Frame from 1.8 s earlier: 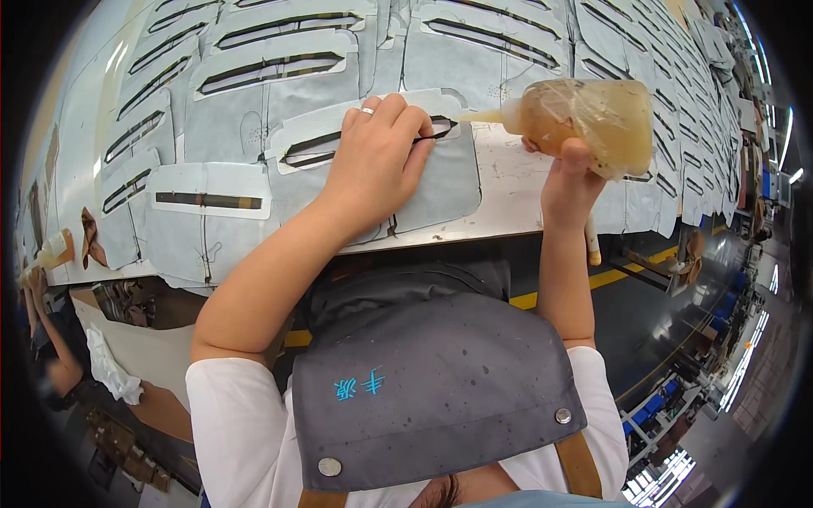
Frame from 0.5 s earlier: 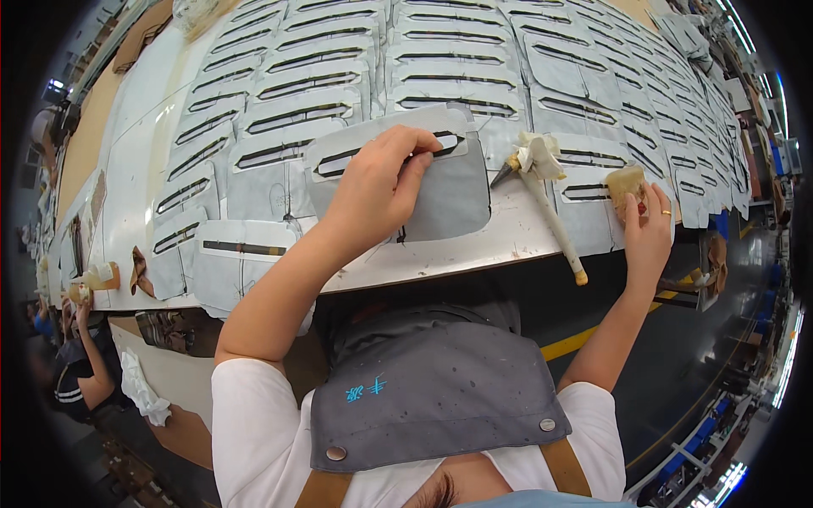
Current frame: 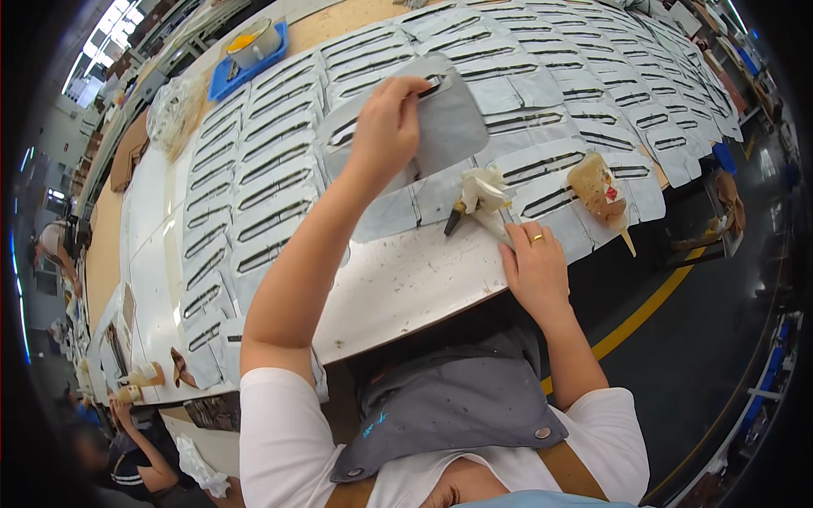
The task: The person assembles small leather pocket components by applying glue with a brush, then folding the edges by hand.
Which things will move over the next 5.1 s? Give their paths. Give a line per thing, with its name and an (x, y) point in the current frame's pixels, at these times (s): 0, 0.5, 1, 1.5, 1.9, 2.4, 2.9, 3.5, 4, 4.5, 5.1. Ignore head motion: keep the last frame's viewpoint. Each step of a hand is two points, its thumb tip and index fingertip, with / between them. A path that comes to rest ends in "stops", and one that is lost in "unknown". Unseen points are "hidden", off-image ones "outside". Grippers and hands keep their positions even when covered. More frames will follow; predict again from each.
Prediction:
grey slotted leather piece: (426, 130) (503, 113) hidden hidden hidden hidden hidden hidden hidden hidden hidden
grey slotted leather piece: hidden hidden (279, 358) (274, 359) (277, 347) (264, 343) (186, 365) (350, 341) (414, 294) stops
left hand: (418, 93)/(429, 85) (463, 118)/(468, 104) (269, 336)/(269, 316) (261, 321)/(257, 315) (267, 320)/(264, 312) (242, 323)/(230, 299) (164, 369)/(160, 349) (331, 292)/(336, 284) (435, 289)/(442, 267) (431, 289)/(441, 262) (429, 286)/(446, 258)
right hand: (506, 248)/(512, 230) (500, 254)/(502, 232) (526, 211)/(528, 192) (496, 221)/(496, 200) (360, 350)/(337, 333) (336, 364)/(312, 338) (325, 362)/(311, 320) (405, 231)/(385, 256) (455, 250)/(451, 238) (459, 256)/(452, 241) (469, 274)/(461, 265)

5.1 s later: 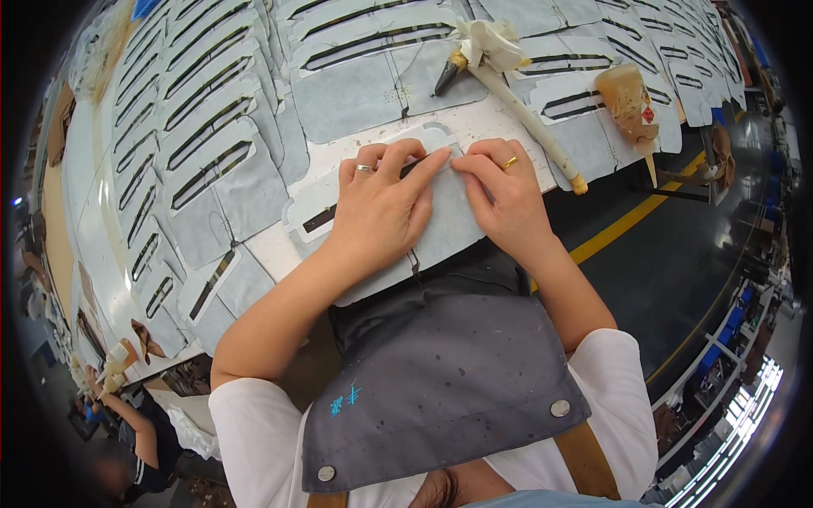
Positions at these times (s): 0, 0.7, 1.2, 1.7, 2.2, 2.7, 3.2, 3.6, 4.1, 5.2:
left hand: (414, 192)/(438, 156) (414, 190)/(436, 159) (409, 200)/(438, 155) (412, 182)/(434, 152) (319, 188)/(321, 144) (300, 217)/(298, 187) (302, 203)/(300, 192) (304, 198)/(303, 194) (297, 231)/(309, 208) (305, 223)/(311, 215)
right hand: (467, 178)/(459, 165) (465, 183)/(450, 165) (460, 193)/(442, 170) (463, 185)/(447, 158) (466, 170)/(461, 146) (360, 237)/(330, 222) (365, 233)/(331, 210) (364, 234)/(330, 216) (361, 233)/(320, 215) (357, 224)/(324, 204)

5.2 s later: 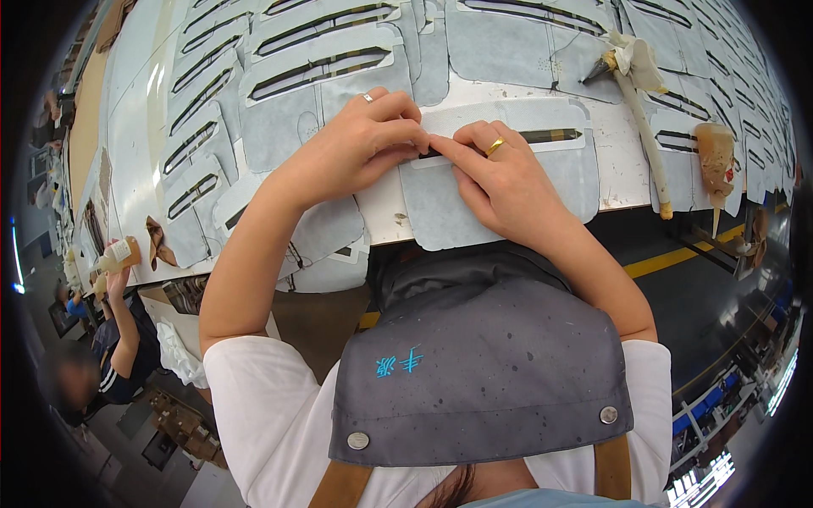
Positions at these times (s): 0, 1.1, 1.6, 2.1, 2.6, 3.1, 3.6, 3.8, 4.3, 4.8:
grey slotted leather piece: (498, 170) (498, 171) (499, 171) (500, 172) (505, 161) (518, 160) (502, 169) stops
left hand: (407, 156)/(419, 150) (392, 176)/(408, 159) (394, 178)/(416, 159) (393, 173)/(410, 153) (523, 199)/(530, 164) (523, 182)/(530, 154) (528, 141)/(540, 126) (525, 148)/(547, 136) (497, 154)/(516, 137) (483, 161)/(502, 144)
right hand: (464, 175)/(440, 142) (466, 183)/(435, 159) (471, 185)/(438, 166) (479, 174)/(458, 155) (516, 116)/(523, 100) (518, 66)/(519, 55) (573, 148)/(571, 121) (572, 149)/(565, 125) (551, 156)/(550, 126) (521, 167)/(521, 139)

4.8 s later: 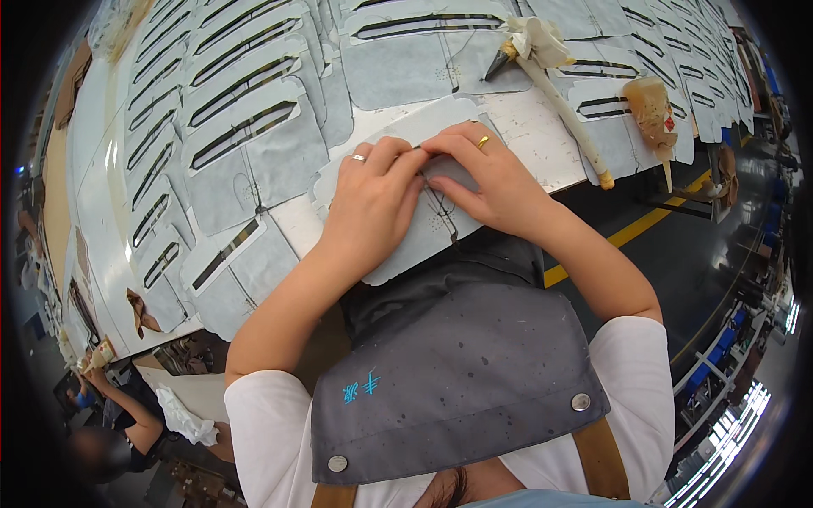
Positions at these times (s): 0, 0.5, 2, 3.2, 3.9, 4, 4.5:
grey slotted leather piece: (426, 188) (422, 189) (411, 189) (386, 135) (386, 149) stops
left hand: (405, 182)/(418, 162) (379, 191)/(394, 171) (337, 235)/(345, 213) (410, 211)/(415, 200) (422, 180)/(423, 160) (422, 179)/(422, 164) (421, 176)/(425, 166)
right hand: (441, 179)/(434, 153) (431, 177)/(416, 167) (419, 199)/(391, 183) (539, 136)/(538, 112) (473, 178)/(475, 155) (464, 179)/(469, 161) (470, 155)/(481, 152)

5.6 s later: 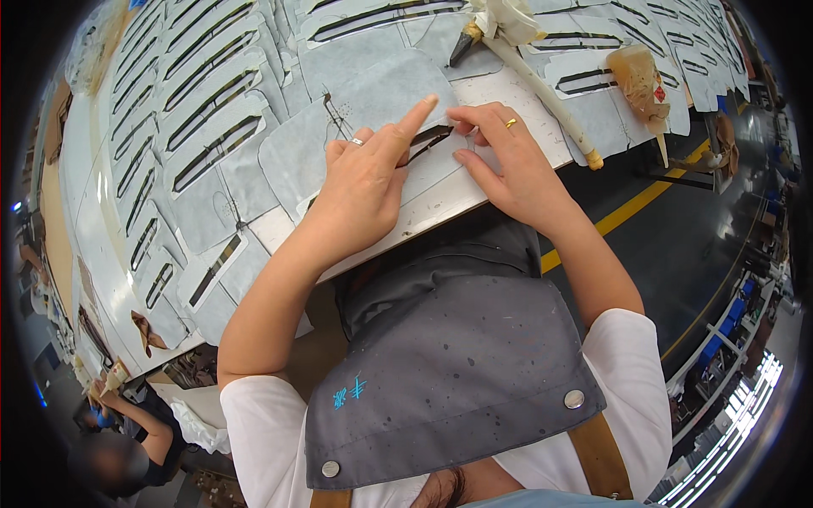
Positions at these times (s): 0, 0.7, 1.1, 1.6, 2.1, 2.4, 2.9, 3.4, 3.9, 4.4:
left hand: (394, 171)/(428, 129) (411, 174)/(439, 150) (393, 175)/(410, 154) (390, 187)/(405, 158) (368, 201)/(376, 184) (368, 199)/(379, 185) (367, 214)/(385, 186) (372, 199)/(384, 177) (335, 235)/(337, 217) (367, 233)/(367, 217)
right hand: (463, 154)/(452, 119) (466, 160)/(455, 144) (453, 163)/(439, 130) (426, 177)/(408, 149) (413, 184)/(399, 174) (416, 186)/(400, 178) (418, 184)/(403, 167) (426, 182)/(414, 161) (399, 203)/(380, 188) (541, 82)/(541, 57)

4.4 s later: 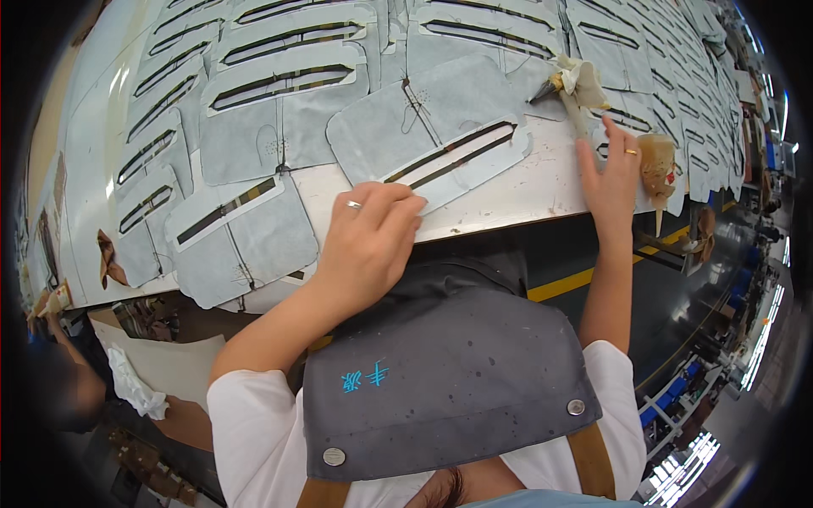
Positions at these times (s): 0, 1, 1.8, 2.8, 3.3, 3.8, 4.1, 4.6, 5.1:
cloth-wrapped hammer: (575, 112) (492, 165) (481, 179) (565, 128) stops
left hand: (405, 221)/(415, 204) (413, 229)/(433, 198) (395, 218)/(402, 203) (379, 196)/(381, 188) (381, 202)/(383, 192) (374, 206)/(382, 186) (367, 210)/(378, 189) (353, 202)/(357, 192) (469, 173)/(473, 151)
right hand: (583, 140)/(590, 120) (512, 212)/(502, 165) (501, 217)/(489, 174) (425, 187)/(412, 171) (424, 184)/(410, 176) (442, 195)/(404, 177) (441, 196)/(396, 187) (588, 138)/(584, 113) (649, 158)/(652, 152)

